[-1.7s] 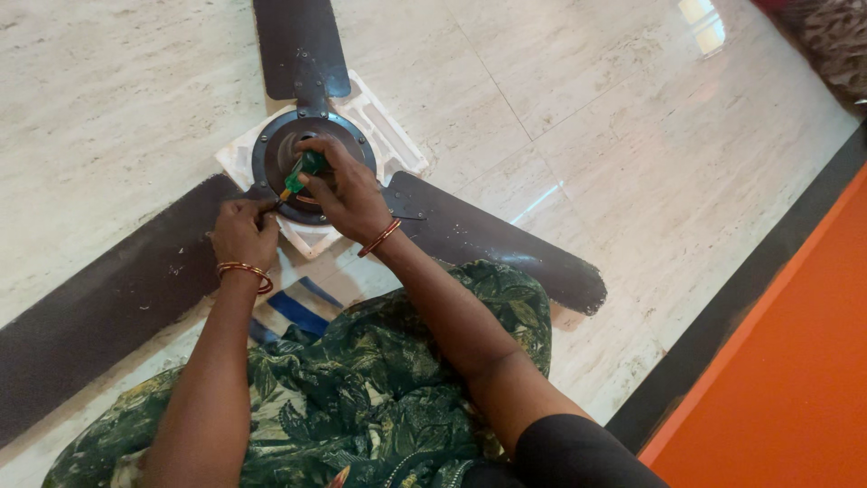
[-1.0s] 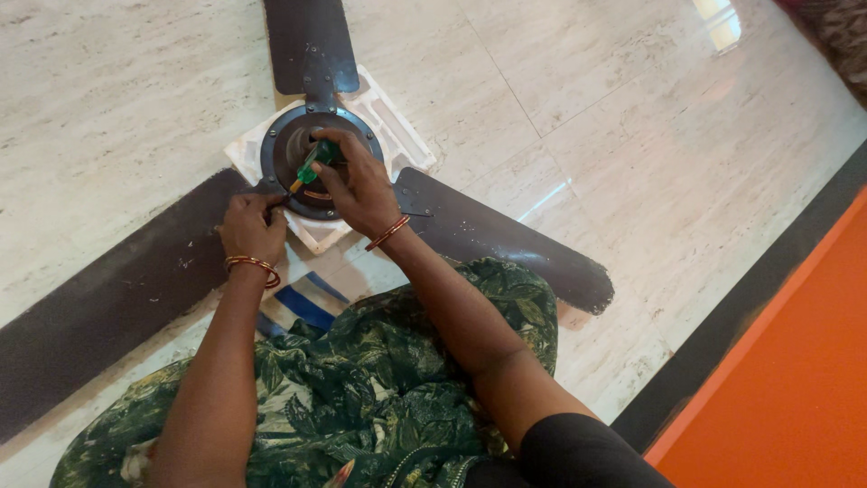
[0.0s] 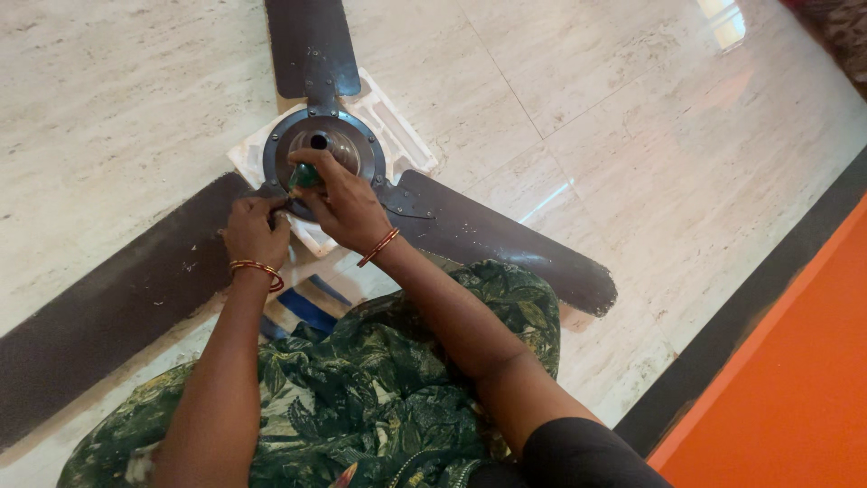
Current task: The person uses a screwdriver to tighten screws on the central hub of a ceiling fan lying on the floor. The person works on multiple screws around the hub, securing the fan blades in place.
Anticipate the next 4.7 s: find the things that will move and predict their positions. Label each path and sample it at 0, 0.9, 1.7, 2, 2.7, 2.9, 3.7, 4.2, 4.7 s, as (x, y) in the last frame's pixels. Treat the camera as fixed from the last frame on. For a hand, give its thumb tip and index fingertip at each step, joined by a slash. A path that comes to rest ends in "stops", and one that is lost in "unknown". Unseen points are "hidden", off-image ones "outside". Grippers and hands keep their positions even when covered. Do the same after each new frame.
green-handled screwdriver: (302, 180) (298, 182) (301, 184) (296, 188) (309, 178) (312, 177) (312, 172) (314, 171) (318, 168)
right hand: (301, 192)/(297, 153) (295, 193)/(295, 159) (301, 196)/(300, 161) (296, 200)/(294, 165) (310, 189)/(312, 154) (312, 188)/(314, 154) (311, 177)/(318, 144) (315, 172)/(325, 139) (315, 163)/(335, 134)

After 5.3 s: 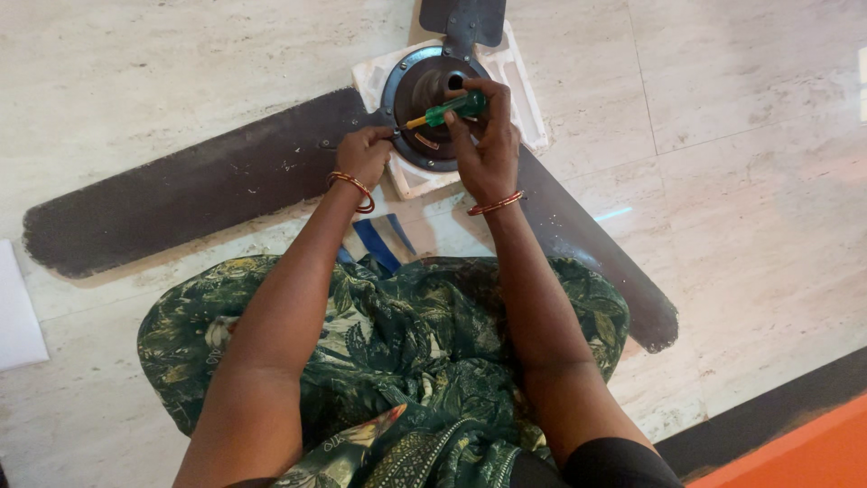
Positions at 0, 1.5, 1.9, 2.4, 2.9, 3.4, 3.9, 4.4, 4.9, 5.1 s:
green-handled screwdriver: (442, 114) (423, 126) (431, 122) (433, 120) (422, 122) (417, 127) (418, 126) (414, 127) stops
right hand: (449, 114)/(468, 83) (434, 133)/(429, 90) (435, 129)/(440, 84) (441, 128)/(445, 83) (426, 130)/(428, 93) (418, 133)/(418, 100) (420, 134)/(418, 96) (415, 139)/(414, 99) (407, 137)/(416, 96) (399, 143)/(413, 117)

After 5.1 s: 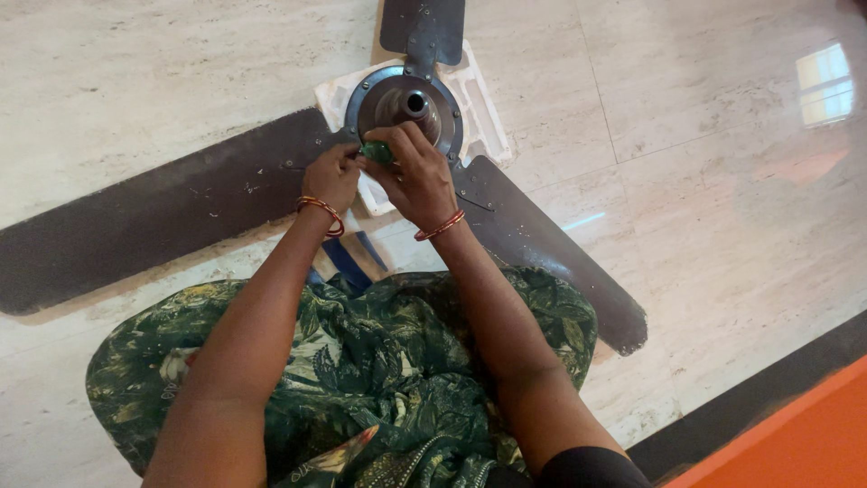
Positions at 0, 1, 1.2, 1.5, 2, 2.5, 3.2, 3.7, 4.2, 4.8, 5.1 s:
green-handled screwdriver: (375, 152) (389, 142) (395, 135) (400, 131) (398, 134) (395, 137) (388, 141) (378, 146) stops
right hand: (358, 163)/(371, 136) (380, 148)/(393, 117) (385, 143)/(398, 112) (407, 133)/(418, 95) (406, 136)/(413, 102) (403, 141)/(405, 107) (397, 144)/(397, 111) (393, 150)/(380, 116) (391, 148)/(381, 117) (392, 147)/(384, 114) (381, 142)/(377, 117)

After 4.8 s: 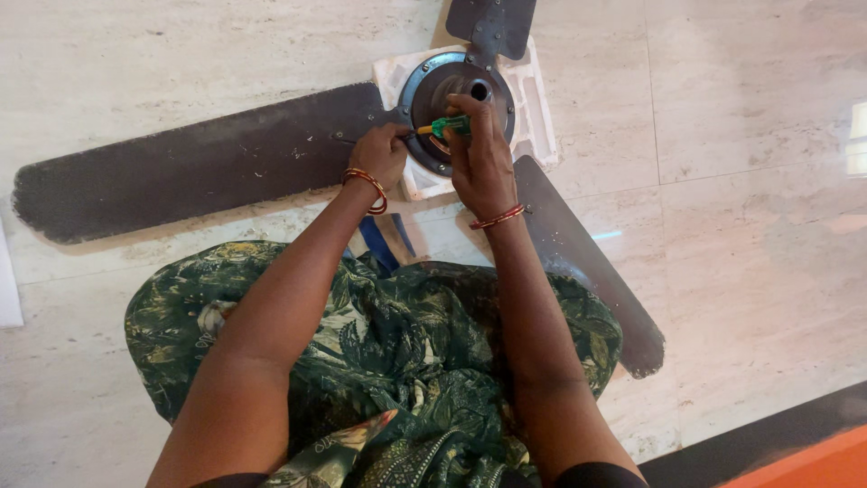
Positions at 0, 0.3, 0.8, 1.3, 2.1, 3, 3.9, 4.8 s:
green-handled screwdriver: (443, 127) (439, 124) (446, 121) (466, 117) (444, 125) (439, 128) (437, 114) (436, 111)
left hand: (397, 140)/(405, 131) (396, 140)/(405, 131) (397, 141)/(404, 129) (398, 144)/(405, 129) (397, 138)/(406, 127) (399, 143)/(406, 129) (435, 146)/(424, 117) (426, 132)/(425, 116)
right hand: (455, 132)/(456, 97) (445, 125)/(448, 99) (442, 109)/(466, 94) (467, 116)/(489, 93) (448, 127)/(461, 103) (439, 133)/(449, 109) (416, 106)/(451, 92) (423, 122)/(444, 72)

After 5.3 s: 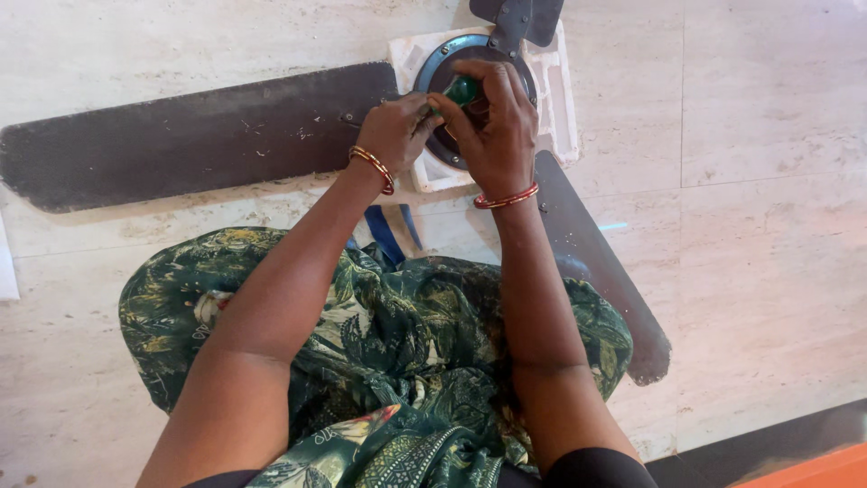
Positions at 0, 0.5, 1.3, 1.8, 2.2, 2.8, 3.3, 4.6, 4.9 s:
left hand: (442, 118)/(434, 108) (441, 115)/(434, 105) (438, 113)/(436, 104) (440, 113)/(438, 103) (443, 118)/(435, 108) (449, 113)/(445, 86) (453, 116)/(446, 91) (458, 126)/(445, 123) (461, 140)/(451, 127)
right hand: (434, 96)/(458, 68) (440, 90)/(469, 78) (458, 95)/(463, 53) (453, 86)/(467, 65) (446, 93)/(452, 64) (442, 89)/(466, 71) (452, 100)/(454, 74) (415, 49)/(435, 88) (416, 95)/(430, 108)

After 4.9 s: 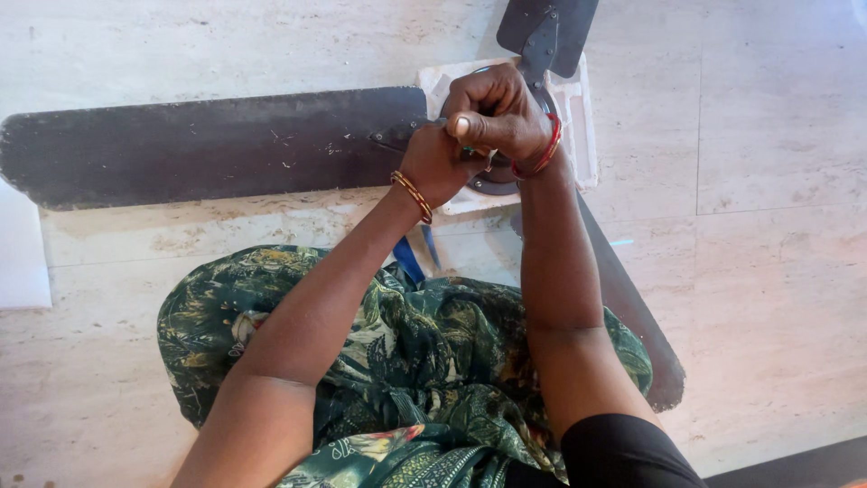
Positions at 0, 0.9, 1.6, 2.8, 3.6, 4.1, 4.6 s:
green-handled screwdriver: hidden hidden (477, 161) (510, 118) (505, 119) (493, 110) (487, 110)
left hand: (486, 162)/(477, 149) (421, 101)/(434, 84) (433, 139)/(443, 122) (432, 161)/(443, 110) (429, 154)/(444, 107) (428, 145)/(447, 105) (429, 143)/(446, 102)
right hand: (455, 122)/(465, 134) (447, 86)/(446, 110) (502, 112)/(502, 131) (526, 125)/(531, 108) (521, 131)/(523, 110) (507, 123)/(501, 95) (500, 118)/(494, 95)

